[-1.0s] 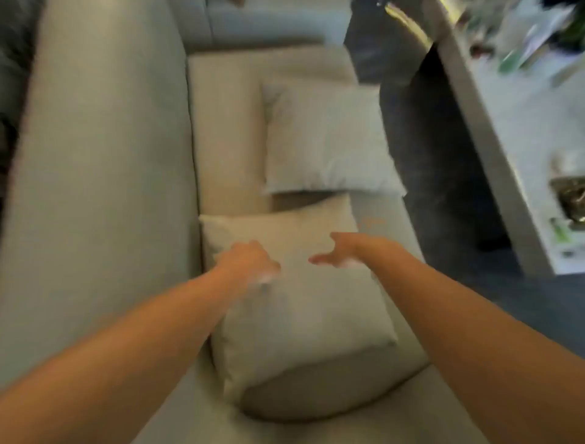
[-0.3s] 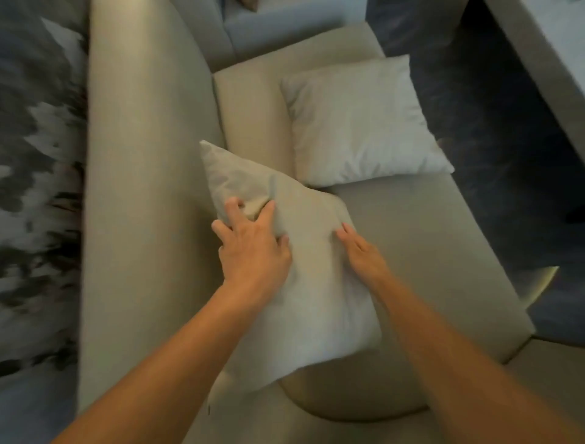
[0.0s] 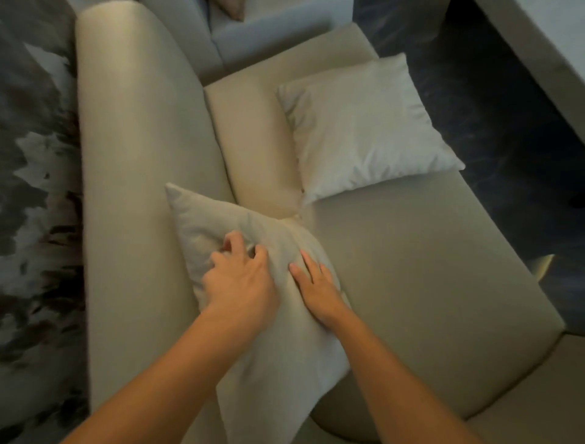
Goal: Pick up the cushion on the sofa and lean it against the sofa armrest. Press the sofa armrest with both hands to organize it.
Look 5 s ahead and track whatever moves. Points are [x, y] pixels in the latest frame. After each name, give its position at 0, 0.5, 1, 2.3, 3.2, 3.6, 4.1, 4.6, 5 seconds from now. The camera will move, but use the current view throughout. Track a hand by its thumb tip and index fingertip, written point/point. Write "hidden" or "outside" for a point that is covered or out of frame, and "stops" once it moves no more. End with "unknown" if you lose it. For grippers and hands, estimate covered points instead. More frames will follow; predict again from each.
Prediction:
light grey square cushion: [265, 316] [232, 196] stops
light grey square cushion: [364, 128] [364, 128] [351, 132] [229, 149] stops
cream sofa with curved armrest: [315, 247] [315, 247] [315, 247] [315, 247] [315, 247] [369, 440] [358, 392] [303, 295] [301, 294]
left hand: [267, 279]/[259, 252] [300, 172]/[292, 181] [338, 158]/[307, 133] [147, 305]/[147, 285] outside outside outside [164, 428]/[126, 396] [162, 432]/[127, 393]
right hand: [290, 267]/[300, 251] [361, 156]/[370, 144] [372, 152]/[407, 128] [363, 321]/[362, 307] outside outside outside outside/[265, 394] outside/[257, 400]

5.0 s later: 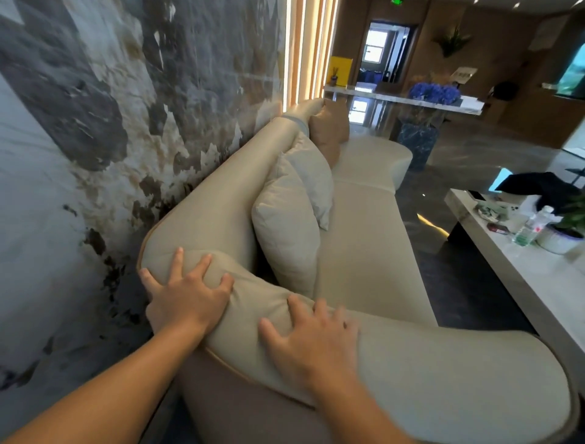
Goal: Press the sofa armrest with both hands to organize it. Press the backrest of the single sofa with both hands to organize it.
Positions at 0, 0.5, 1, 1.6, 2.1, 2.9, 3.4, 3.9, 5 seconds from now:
cream sofa with curved armrest: [329, 275] [322, 273] [317, 276] [357, 319] stops
left hand: [228, 272]/[206, 254] [230, 280]/[233, 267] [224, 277]/[224, 261] outside unknown
right hand: [265, 314]/[288, 296] [331, 313]/[344, 333] [325, 312]/[336, 323] outside unknown

